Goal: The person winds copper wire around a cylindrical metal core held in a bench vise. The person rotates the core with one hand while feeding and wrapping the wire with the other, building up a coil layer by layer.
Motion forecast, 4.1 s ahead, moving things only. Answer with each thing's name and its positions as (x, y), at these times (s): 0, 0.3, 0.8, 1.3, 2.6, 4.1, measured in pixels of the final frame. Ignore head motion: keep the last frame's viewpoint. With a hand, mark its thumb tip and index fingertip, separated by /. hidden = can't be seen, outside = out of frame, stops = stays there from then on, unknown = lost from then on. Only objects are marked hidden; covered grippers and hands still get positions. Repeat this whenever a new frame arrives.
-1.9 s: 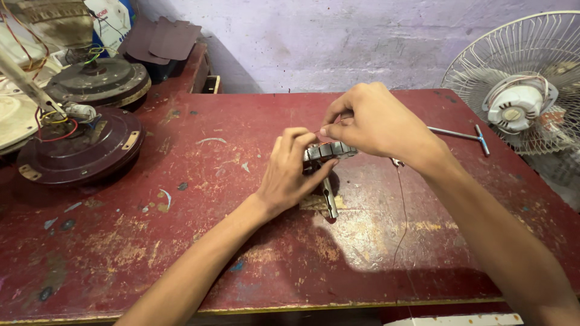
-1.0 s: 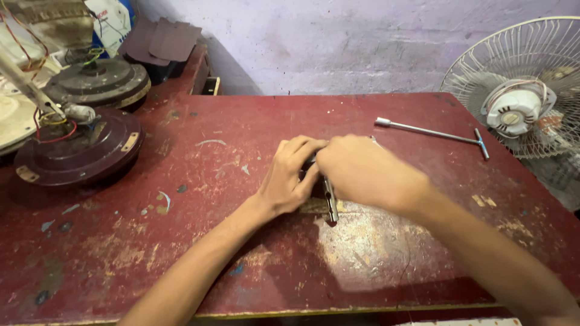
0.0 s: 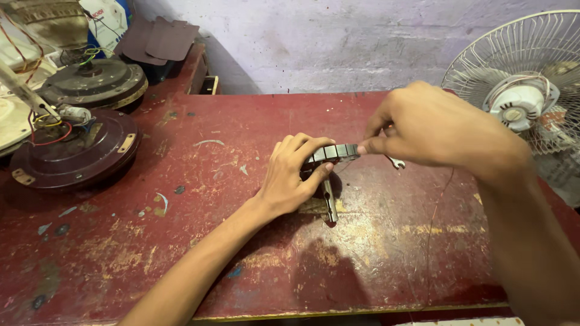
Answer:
thin copper wire: (440, 199) (430, 185) (435, 154) (413, 164) (392, 194) (428, 233)
left hand: (332, 167)/(329, 144) (332, 169)/(329, 144) (333, 170)/(329, 144) (336, 173)/(328, 145) (335, 167)/(308, 122) (335, 168)/(325, 149)
right hand: (370, 149)/(377, 142) (367, 133)/(374, 120) (362, 127)/(366, 115) (345, 121)/(351, 110) (328, 133)/(327, 125) (362, 207)/(349, 187)

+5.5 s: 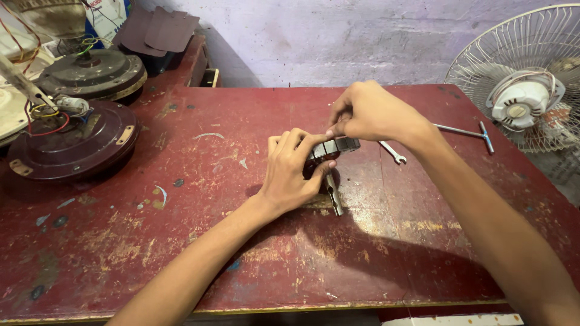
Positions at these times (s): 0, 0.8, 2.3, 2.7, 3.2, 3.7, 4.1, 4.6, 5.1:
thin copper wire: (379, 177) (373, 174) (368, 192) (368, 194) (367, 195) (367, 194) (369, 195) (364, 183) (364, 199)
left hand: (334, 164)/(325, 137) (333, 164)/(320, 138) (333, 164)/(320, 143) (331, 163)/(317, 145) (329, 160)/(317, 145) (326, 157)/(316, 144) (327, 158)/(318, 146) (338, 163)/(332, 138) (332, 160)/(308, 132)
right hand: (334, 133)/(336, 127) (326, 133)/(334, 139) (327, 133)/(337, 138) (326, 131)/(349, 134) (326, 134)/(350, 134) (324, 132)/(350, 133) (325, 132)/(347, 135) (331, 128)/(328, 129) (365, 161)/(351, 151)

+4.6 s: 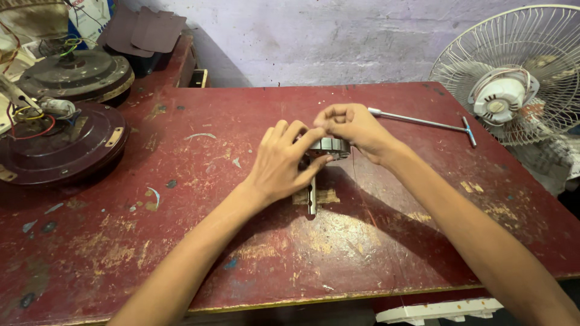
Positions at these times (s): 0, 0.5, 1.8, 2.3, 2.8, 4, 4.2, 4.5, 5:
slotted metal stator core with shaft: (326, 148) (317, 147) (308, 147) (314, 148) (318, 148) stops
thin copper wire: (356, 177) (356, 193) (355, 234) (354, 232) (346, 246) (353, 247) stops
left hand: (331, 158)/(325, 133) (325, 155)/(300, 127) (300, 157)/(314, 134) (302, 151)/(314, 136) (310, 141)/(312, 137) (318, 154)/(316, 135) stops
right hand: (323, 124)/(320, 125) (356, 155)/(343, 146) (317, 169)/(340, 173) (319, 171)/(336, 177) (296, 191)/(314, 194) (305, 196)/(323, 197) stops

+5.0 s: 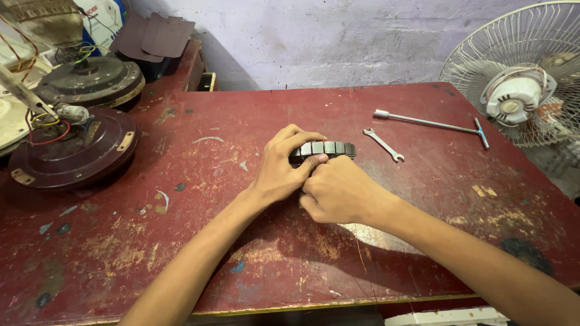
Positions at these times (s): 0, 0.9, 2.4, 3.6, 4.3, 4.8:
thin copper wire: (360, 252) (359, 251) (384, 207) (380, 198) (391, 190) (379, 212)
left hand: (323, 157)/(322, 139) (324, 159)/(322, 139) (327, 158)/(321, 139) (324, 163)/(320, 141) (326, 164)/(318, 140) (329, 164)/(319, 123)
right hand: (311, 200)/(327, 201) (310, 200)/(328, 201) (342, 173)/(376, 171) (329, 133)/(331, 134) (371, 123)/(375, 128) (340, 110)/(345, 110)

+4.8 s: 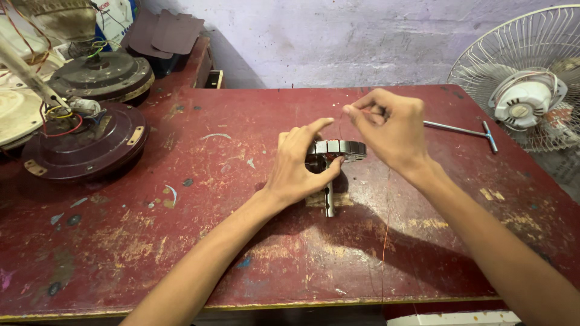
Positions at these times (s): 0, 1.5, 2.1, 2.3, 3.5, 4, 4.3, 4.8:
thin copper wire: (388, 213) (378, 233) (375, 236) (374, 236) (372, 229) (368, 228) stops
left hand: (339, 163)/(330, 122) (327, 169)/(330, 137) (315, 168)/(329, 138) (318, 166)/(330, 136) (320, 169)/(323, 112) (319, 166)/(325, 114) stops
right hand: (351, 110)/(356, 109) (335, 167)/(344, 173) (329, 170)/(344, 180) (329, 175)/(343, 181) (326, 168)/(330, 136) (328, 165)/(329, 135) (336, 163)/(327, 135) (334, 168)/(328, 137)

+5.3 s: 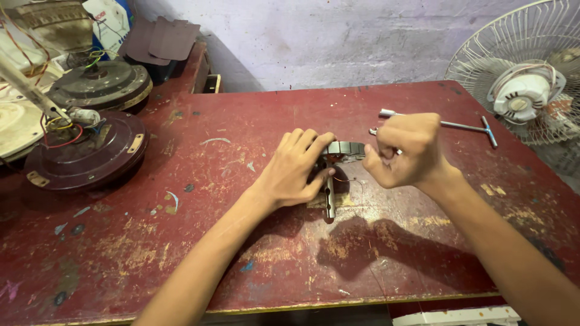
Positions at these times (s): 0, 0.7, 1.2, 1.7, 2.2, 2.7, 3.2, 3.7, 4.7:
thin copper wire: (362, 186) (360, 165) (390, 195) (407, 203) (403, 215) (401, 202) (392, 183) (403, 180) (397, 241)
left hand: (331, 170)/(330, 135) (336, 164)/(328, 137) (336, 164)/(328, 133) (337, 164)/(327, 134) (335, 164)/(331, 128) (336, 163)/(336, 135) (334, 163)/(322, 144) (335, 162)/(325, 139) (321, 160)/(324, 137)
right hand: (369, 148)/(391, 158) (354, 172)/(376, 174) (355, 135)/(369, 141) (379, 146)/(388, 157) (352, 122)/(354, 118) (342, 128)/(343, 123) (330, 136)/(343, 128) (335, 145)/(341, 143) (347, 184)/(350, 185)

